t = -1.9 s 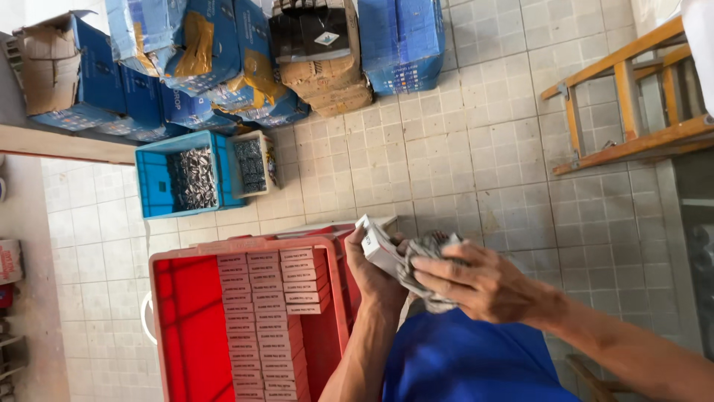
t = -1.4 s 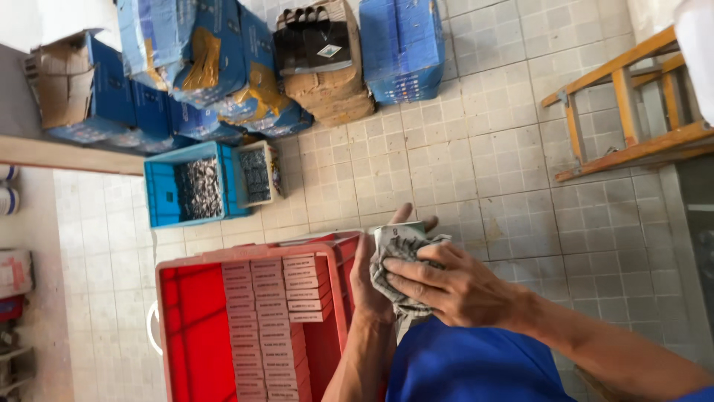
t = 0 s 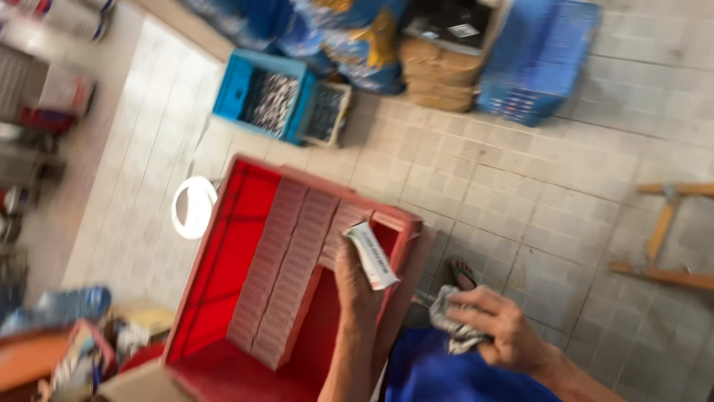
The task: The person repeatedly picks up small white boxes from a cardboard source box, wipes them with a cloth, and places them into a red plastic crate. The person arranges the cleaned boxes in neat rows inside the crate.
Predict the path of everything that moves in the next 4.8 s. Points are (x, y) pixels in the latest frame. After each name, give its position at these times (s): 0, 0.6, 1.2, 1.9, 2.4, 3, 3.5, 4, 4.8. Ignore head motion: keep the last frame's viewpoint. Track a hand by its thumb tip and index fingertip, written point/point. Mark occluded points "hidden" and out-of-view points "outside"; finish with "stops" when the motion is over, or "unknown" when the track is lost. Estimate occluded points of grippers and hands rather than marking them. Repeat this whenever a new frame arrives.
grey checkered cloth: (455, 318) (362, 258) (349, 255) (351, 263) (354, 263) (361, 250) (329, 274) (340, 269) (315, 382)
small white printed box: (371, 256) (311, 306) (335, 273) (336, 271) (338, 270) (335, 272) stops
small white printed box: hidden hidden hidden outside outside outside outside outside (305, 346)
left hand: (344, 244)/(364, 230) (301, 302)/(316, 280) (332, 262)/(336, 282) (345, 271)/(341, 283) (351, 268)/(348, 278) (358, 263)/(354, 273) (292, 311)/(298, 296) outside (274, 358)/(308, 309)
right hand: (483, 336)/(450, 320) (383, 258)/(354, 249) (354, 247)/(337, 246) (352, 259)/(342, 259) (355, 259)/(345, 256) (362, 244)/(352, 238) (319, 257)/(305, 257) (330, 256)/(323, 251) outside/(309, 398)

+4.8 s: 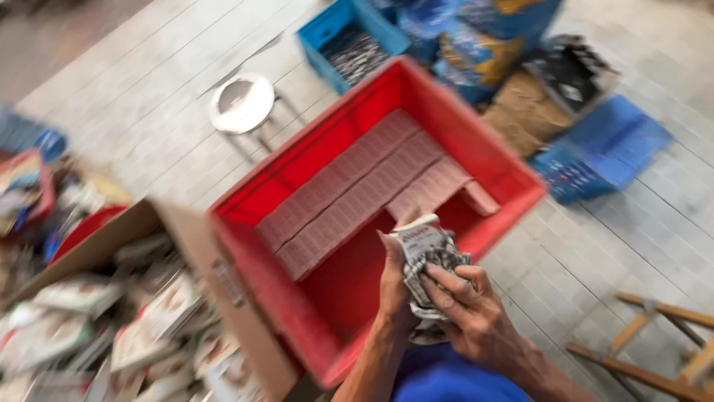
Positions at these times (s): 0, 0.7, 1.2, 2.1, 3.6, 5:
grey checkered cloth: (433, 274) (564, 340) (625, 286) (589, 316) (556, 308) (567, 316)
small white printed box: (419, 243) (583, 268) (590, 303) (548, 286) (531, 302) (506, 306)
left hand: (385, 242)/(421, 216) (558, 236)/(582, 238) (613, 280)/(605, 277) (522, 266)/(535, 259) (528, 282)/(555, 291) (492, 277)/(498, 296)
right hand: (435, 315)/(424, 286) (603, 367)/(592, 337) (638, 312)/(642, 283) (603, 326)/(607, 307) (563, 345)/(560, 323) (590, 343)/(582, 327)

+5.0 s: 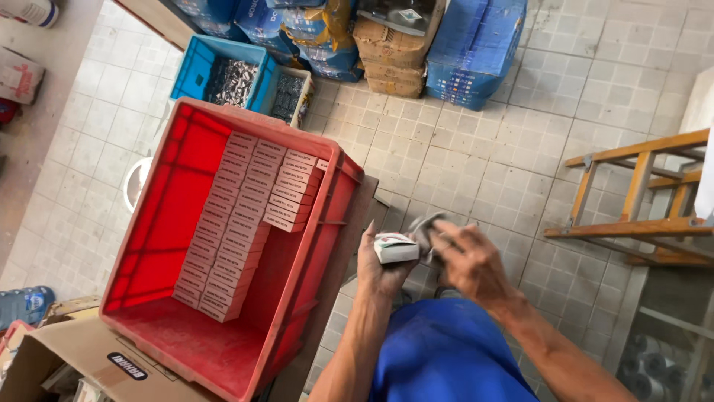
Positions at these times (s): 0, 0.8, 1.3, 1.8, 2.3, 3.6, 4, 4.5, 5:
grey checkered cloth: (433, 234) (388, 242) (277, 271) outside outside stops
small white printed box: (396, 248) (364, 236) (237, 319) outside (142, 371) (302, 260) (303, 241) (296, 246) (296, 232)
left hand: (374, 228)/(389, 241) (341, 221)/(356, 228) (215, 325)/(235, 298) outside (96, 401)/(144, 334) (297, 268)/(299, 265) (296, 234)/(297, 253) (280, 239)/(288, 253) (289, 224)/(295, 240)
right hand: (441, 253)/(428, 242) (386, 272)/(375, 263) (272, 279)/(250, 262) outside outside/(79, 360) (297, 212)/(287, 190) (297, 212)/(285, 188) (301, 216)/(288, 197) (310, 226)/(300, 209)

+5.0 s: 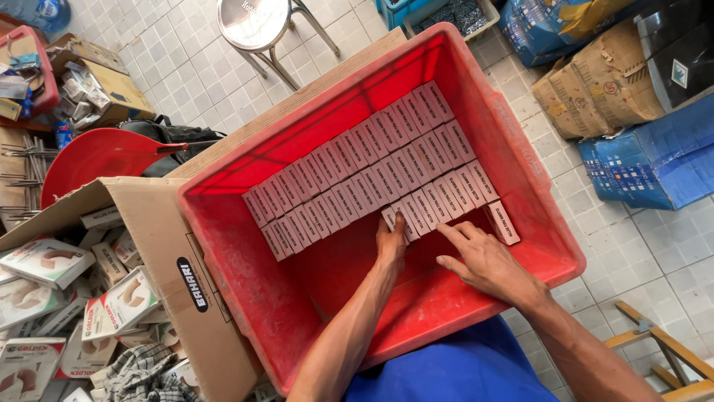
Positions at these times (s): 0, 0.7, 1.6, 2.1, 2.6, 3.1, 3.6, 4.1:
grey checkered cloth: (136, 375) (136, 375) (136, 375) (136, 375) (180, 351) outside outside outside
small white printed box: outside outside outside outside outside outside (363, 376) outside
left hand: (402, 219)/(384, 225) (405, 216)/(392, 218) (405, 219)/(388, 221) outside (152, 400)/(78, 371) outside (361, 336)/(410, 349) outside
right hand: (441, 267)/(437, 232) (428, 258)/(433, 247) (426, 271)/(433, 263) (182, 401)/(117, 381) (187, 361)/(178, 328) outside outside outside

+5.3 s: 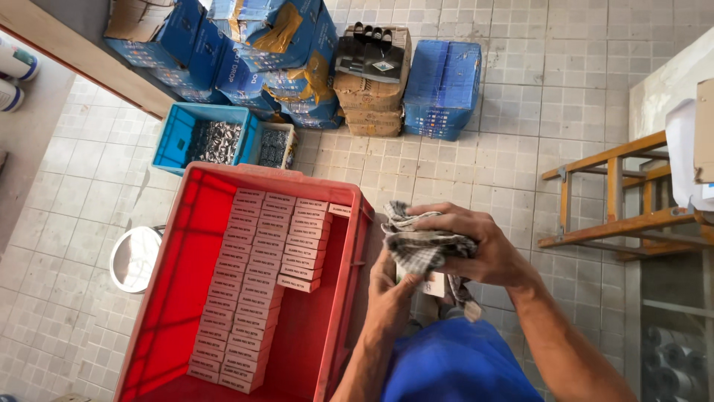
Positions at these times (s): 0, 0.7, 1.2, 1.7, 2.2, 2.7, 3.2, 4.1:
grey checkered cloth: (424, 243) (432, 278) (433, 221) (383, 253) (164, 394) outside stops
small white printed box: (422, 277) (419, 247) (428, 262) (388, 285) outside outside (279, 314) (328, 309)
left hand: (423, 273)/(416, 239) (408, 265)/(451, 258) (410, 271)/(436, 261) (384, 287)/(379, 267) outside outside (264, 335)/(268, 318) (305, 298)/(306, 322)
right hand: (430, 273)/(415, 231) (441, 282)/(433, 268) (439, 235)/(445, 205) (397, 274)/(373, 240) outside/(149, 387) outside (272, 351)/(226, 308) (337, 286)/(323, 275)

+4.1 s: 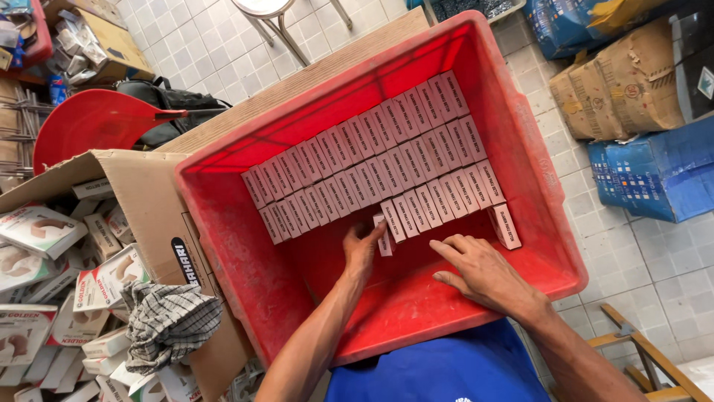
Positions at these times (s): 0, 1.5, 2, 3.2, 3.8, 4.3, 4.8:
grey checkered cloth: (170, 324) (170, 324) (187, 297) outside outside outside outside
small white printed box: (383, 236) hidden hidden (406, 260) stops
small white printed box: outside outside (51, 381) outside outside outside outside
left hand: (387, 229)/(361, 230) outside (88, 362)/(35, 374) outside/(573, 380) outside/(603, 398) outside/(612, 371) (577, 372)/outside
right hand: (437, 283)/(432, 252) (222, 329)/(180, 307) (213, 324)/(190, 310) outside outside outside outside

